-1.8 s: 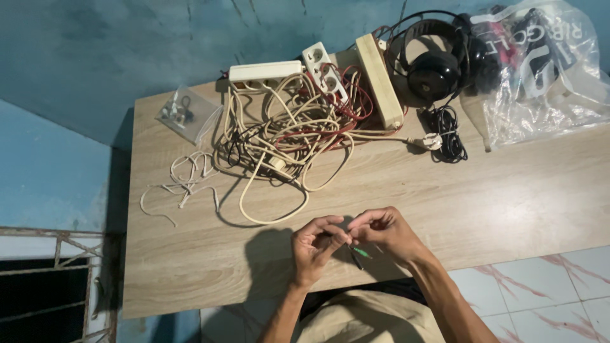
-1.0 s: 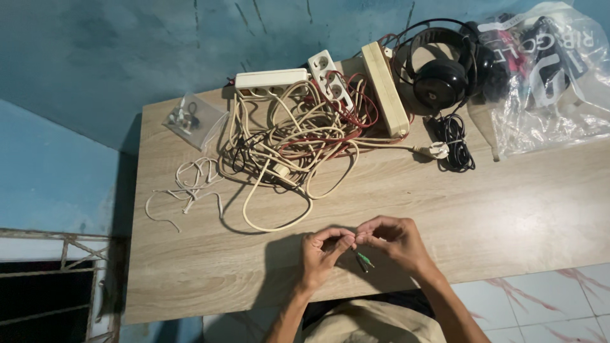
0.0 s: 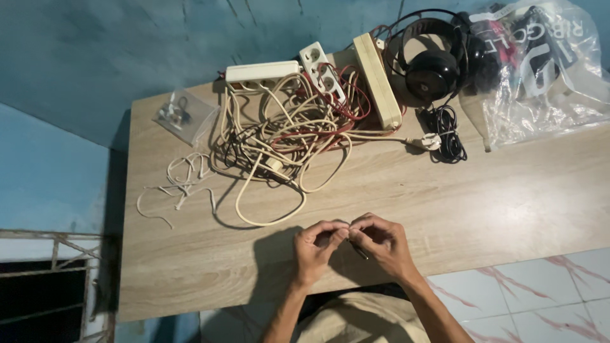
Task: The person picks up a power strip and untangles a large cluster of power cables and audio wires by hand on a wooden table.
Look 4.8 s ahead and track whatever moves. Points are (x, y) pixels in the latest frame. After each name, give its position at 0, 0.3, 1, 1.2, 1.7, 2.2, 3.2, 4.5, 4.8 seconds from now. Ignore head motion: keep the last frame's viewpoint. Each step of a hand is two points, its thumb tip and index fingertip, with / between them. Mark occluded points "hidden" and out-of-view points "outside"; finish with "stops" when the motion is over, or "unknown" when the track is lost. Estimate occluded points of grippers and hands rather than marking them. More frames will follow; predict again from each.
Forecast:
short black audio splitter with red and green plugs: (356, 245) (355, 249) (351, 236) (350, 237) (353, 239) (357, 231) (358, 228) (350, 225) (352, 222)
right hand: (355, 232)/(352, 231) (358, 242)/(354, 240) (360, 244)/(360, 235) (355, 238)/(358, 232) (357, 242)/(363, 240) (372, 228)/(374, 232) (370, 223)/(371, 227) (363, 227)/(356, 217) (361, 230)/(360, 215)

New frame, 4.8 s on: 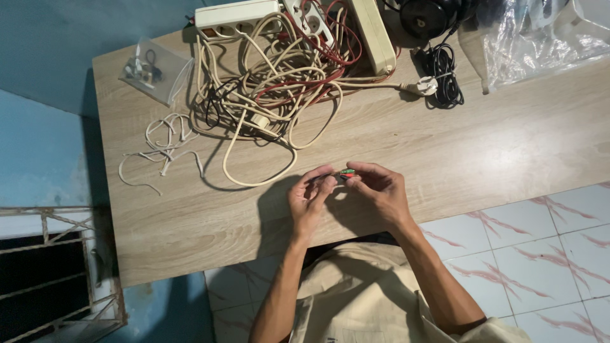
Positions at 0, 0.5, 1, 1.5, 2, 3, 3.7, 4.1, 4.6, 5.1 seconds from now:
short black audio splitter with red and green plugs: (343, 174) (339, 179) (343, 179) (345, 174) (350, 175) (349, 167) (336, 160) (346, 139) (343, 137) (366, 128)
small clear zip bag of cables: (156, 71) (156, 71) (156, 71) (156, 71) (156, 71) (156, 71) (156, 71) (156, 71) (149, 64) (214, 66)
left hand: (330, 181)/(329, 169) (324, 180)/(326, 174) (329, 182)/(332, 176) (323, 177)/(322, 171) (330, 187)/(328, 175) (315, 170)/(324, 164) (324, 170)/(323, 157) (184, 92)/(170, 85) (161, 72)/(162, 72) (178, 40)/(185, 35)
right hand: (352, 182)/(351, 166) (350, 188)/(349, 172) (360, 177)/(353, 170) (365, 173)/(359, 166) (370, 172)/(364, 165) (394, 153)/(365, 161) (360, 163)/(356, 151) (369, 148)/(365, 137) (366, 145)/(362, 135) (390, 139)/(387, 127)

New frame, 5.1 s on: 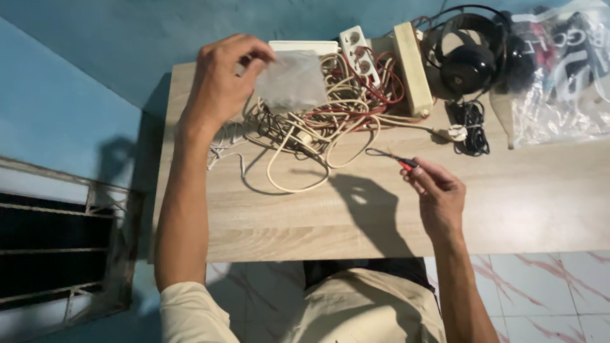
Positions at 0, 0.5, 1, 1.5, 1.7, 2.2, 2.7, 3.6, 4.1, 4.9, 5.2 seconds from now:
short black audio splitter with red and green plugs: (396, 159) (479, 138) (430, 160) (406, 167) (398, 169) (382, 174) (370, 196) (370, 198) (372, 199) (367, 202) (364, 206)
small clear zip bag of cables: (291, 81) (392, 166) (395, 168) (405, 165) (408, 160) (379, 181) (363, 204) (361, 211) (361, 211) (355, 213) (355, 214)
left hand: (266, 58)/(273, 55) (380, 156)/(395, 145) (365, 147)/(395, 142) (379, 154)/(398, 145) (389, 160)/(406, 143) (352, 179)/(359, 174) (364, 209)/(363, 187) (371, 207)/(363, 174) (371, 207)/(367, 176) (362, 201)/(364, 179) (355, 203)/(360, 184)
right hand: (418, 172)/(416, 161) (524, 142)/(527, 125) (448, 165)/(430, 147) (458, 156)/(438, 138) (445, 178)/(435, 142) (412, 186)/(399, 161) (405, 206)/(395, 187) (396, 204)/(390, 189) (395, 196)/(384, 195) (384, 204)/(379, 190) (386, 208)/(379, 195)

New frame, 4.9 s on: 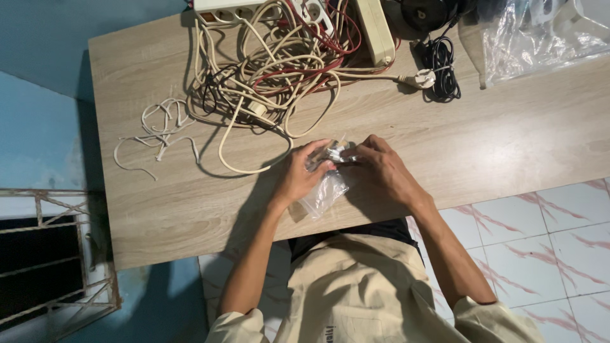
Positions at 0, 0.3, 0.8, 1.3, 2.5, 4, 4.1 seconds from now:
small clear zip bag of cables: (326, 179) (327, 180) (329, 177) (328, 177) (332, 179) (330, 168) (331, 167)
left hand: (333, 164)/(334, 140) (327, 167)/(329, 146) (341, 184)/(330, 149) (336, 177)/(328, 149) (339, 185)/(336, 162) (334, 176)/(337, 165) (333, 179)/(338, 168)
right hand: (357, 164)/(349, 150) (359, 168)/(350, 156) (371, 147)/(355, 146) (364, 152)/(353, 158) (358, 166)/(347, 159) (359, 150)/(352, 140) (361, 151)/(353, 141)

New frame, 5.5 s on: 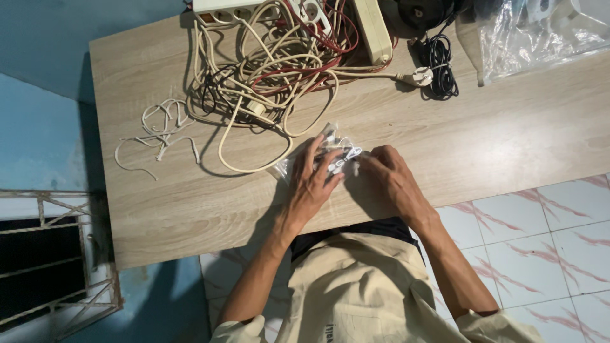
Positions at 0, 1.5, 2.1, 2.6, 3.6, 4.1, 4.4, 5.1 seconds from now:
short black audio splitter with red and green plugs: (336, 156) (328, 160) (324, 160) stops
left hand: (342, 178)/(340, 149) (339, 183)/(341, 164) (337, 188)/(338, 171) (335, 188)/(334, 167) (331, 190)/(318, 176) (329, 187)/(321, 172) (327, 188)/(318, 171) (326, 189)/(310, 171)
right hand: (374, 173)/(361, 159) (362, 176)/(346, 154) (352, 166)/(353, 151) (353, 167)/(354, 150) (354, 164)/(351, 146) (354, 165)/(351, 147) (351, 181)/(338, 161) (352, 174)/(344, 159)

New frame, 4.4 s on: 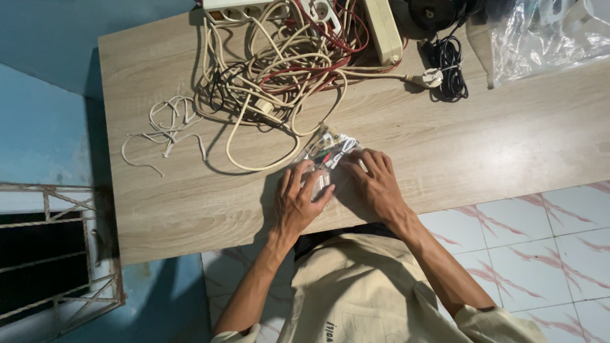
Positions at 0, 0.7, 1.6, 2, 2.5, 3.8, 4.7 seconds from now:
short black audio splitter with red and green plugs: (326, 155) (326, 155) (326, 155) (328, 151) (333, 154) (163, 50) (156, 42)
small clear zip bag of cables: (323, 163) (323, 163) (323, 163) (326, 161) (331, 160) (169, 52) (158, 46)
left hand: (330, 187)/(321, 170) (330, 188)/(314, 170) (325, 187)/(314, 170) (331, 171)/(308, 142) (341, 163)/(318, 126) (168, 39)/(144, 31) (251, 81)/(242, 75)
right hand: (355, 180)/(341, 160) (356, 174)/(348, 158) (357, 174)/(348, 159) (358, 174)/(349, 157) (358, 172)/(353, 163) (345, 146)/(342, 134) (328, 139)/(321, 121)

